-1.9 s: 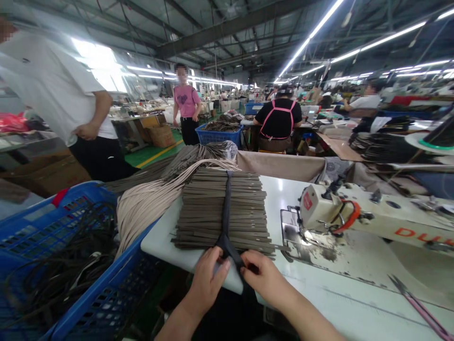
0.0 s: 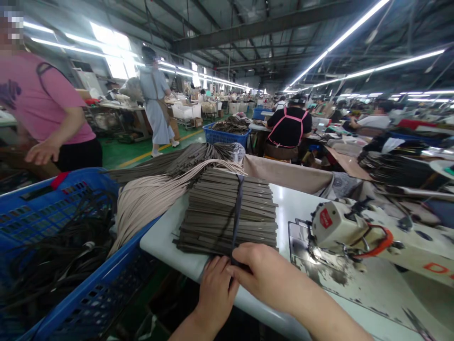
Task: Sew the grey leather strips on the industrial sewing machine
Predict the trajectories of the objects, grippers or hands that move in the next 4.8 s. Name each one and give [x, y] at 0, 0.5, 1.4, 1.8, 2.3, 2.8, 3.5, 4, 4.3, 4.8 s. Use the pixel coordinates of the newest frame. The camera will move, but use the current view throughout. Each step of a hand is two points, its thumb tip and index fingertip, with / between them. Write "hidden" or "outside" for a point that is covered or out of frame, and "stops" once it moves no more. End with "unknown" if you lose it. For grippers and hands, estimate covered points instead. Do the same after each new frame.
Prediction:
black fabric tie strap: [237, 218] [245, 172] [253, 199] [246, 209] [246, 211] [248, 208] [243, 208] [244, 214] stops
left hand: [231, 271]/[235, 265] [238, 270]/[238, 264] [236, 269]/[232, 261] [236, 264]/[228, 254] [234, 265]/[231, 260] [231, 266]/[234, 263] [232, 262]/[232, 264] [229, 262]/[233, 265] stops
right hand: [232, 266]/[244, 275] [241, 174]/[246, 180] [264, 200]/[272, 217] [249, 226]/[255, 246] [231, 259]/[234, 261] [232, 260]/[231, 262] [229, 263]/[231, 269] stops

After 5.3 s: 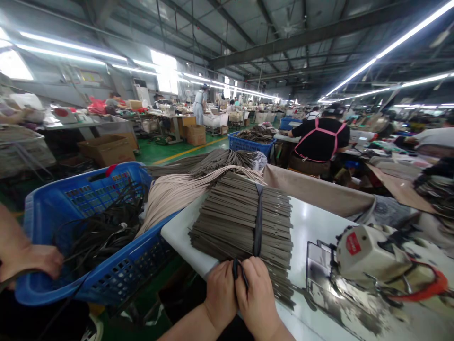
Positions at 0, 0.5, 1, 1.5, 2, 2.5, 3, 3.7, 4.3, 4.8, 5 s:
left hand: [235, 269]/[241, 271] [235, 271]/[239, 267] [238, 274]/[243, 273] [240, 272]/[245, 268] [245, 266]/[246, 266] [246, 268]/[247, 266] [234, 253]/[234, 256] [235, 255]/[234, 261] stops
right hand: [241, 269]/[238, 276] [242, 269]/[239, 276] [242, 274]/[238, 281] [243, 285]/[243, 294] [235, 279]/[231, 278] [237, 278]/[234, 278] [228, 283]/[225, 288] [230, 284]/[228, 290] stops

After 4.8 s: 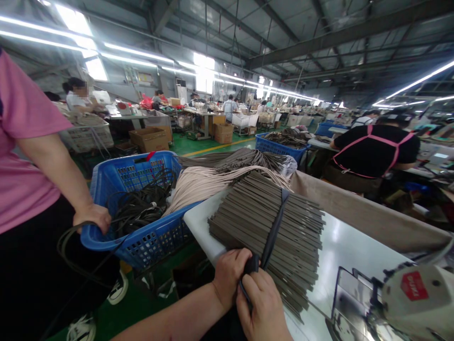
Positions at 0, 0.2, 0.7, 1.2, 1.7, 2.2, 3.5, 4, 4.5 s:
black fabric tie strap: [275, 230] [275, 230] [275, 231] [274, 231] [274, 231] [275, 229] hidden [266, 237] [267, 233]

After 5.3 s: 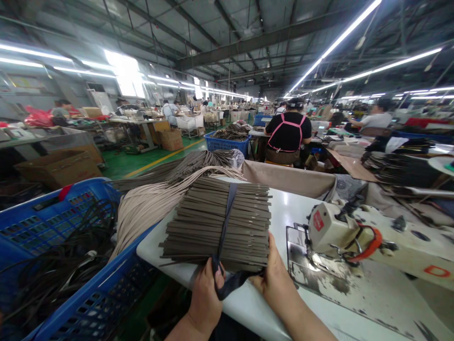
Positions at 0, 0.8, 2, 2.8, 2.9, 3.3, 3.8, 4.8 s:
black fabric tie strap: [223, 232] [215, 212] [221, 214] [250, 208] [251, 210] [243, 202] [240, 211] [239, 215]
bundle of short grey leather strips: [220, 224] [215, 212] [215, 208] [212, 220] stops
left hand: [216, 267]/[223, 268] [205, 233]/[207, 242] [212, 240]/[217, 253] [220, 265]/[222, 271] [220, 267]/[222, 272] [223, 267]/[222, 270] [224, 270]/[223, 266] [222, 270]/[222, 268]
right hand: [254, 269]/[271, 232] [247, 264]/[258, 226] [215, 241]/[215, 240] [252, 201]/[247, 205] [255, 200]/[250, 204] [245, 207]/[244, 212] [238, 252]/[236, 246] [236, 254]/[233, 249]

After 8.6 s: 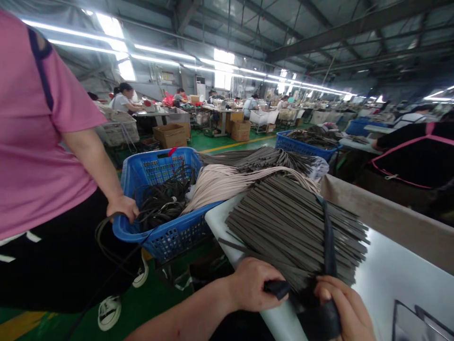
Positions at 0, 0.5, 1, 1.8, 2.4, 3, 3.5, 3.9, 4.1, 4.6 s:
black fabric tie strap: [329, 244] [335, 248] [328, 236] [339, 166] [335, 165] [303, 157] hidden hidden hidden [263, 280]
left hand: [286, 299]/[284, 291] [274, 250]/[289, 287] [287, 271]/[287, 290] [284, 273]/[285, 293] [285, 279]/[283, 296] [286, 279]/[284, 295] [284, 281]/[280, 297] [286, 286]/[279, 297] [288, 289]/[282, 297] [265, 290]/[263, 283]

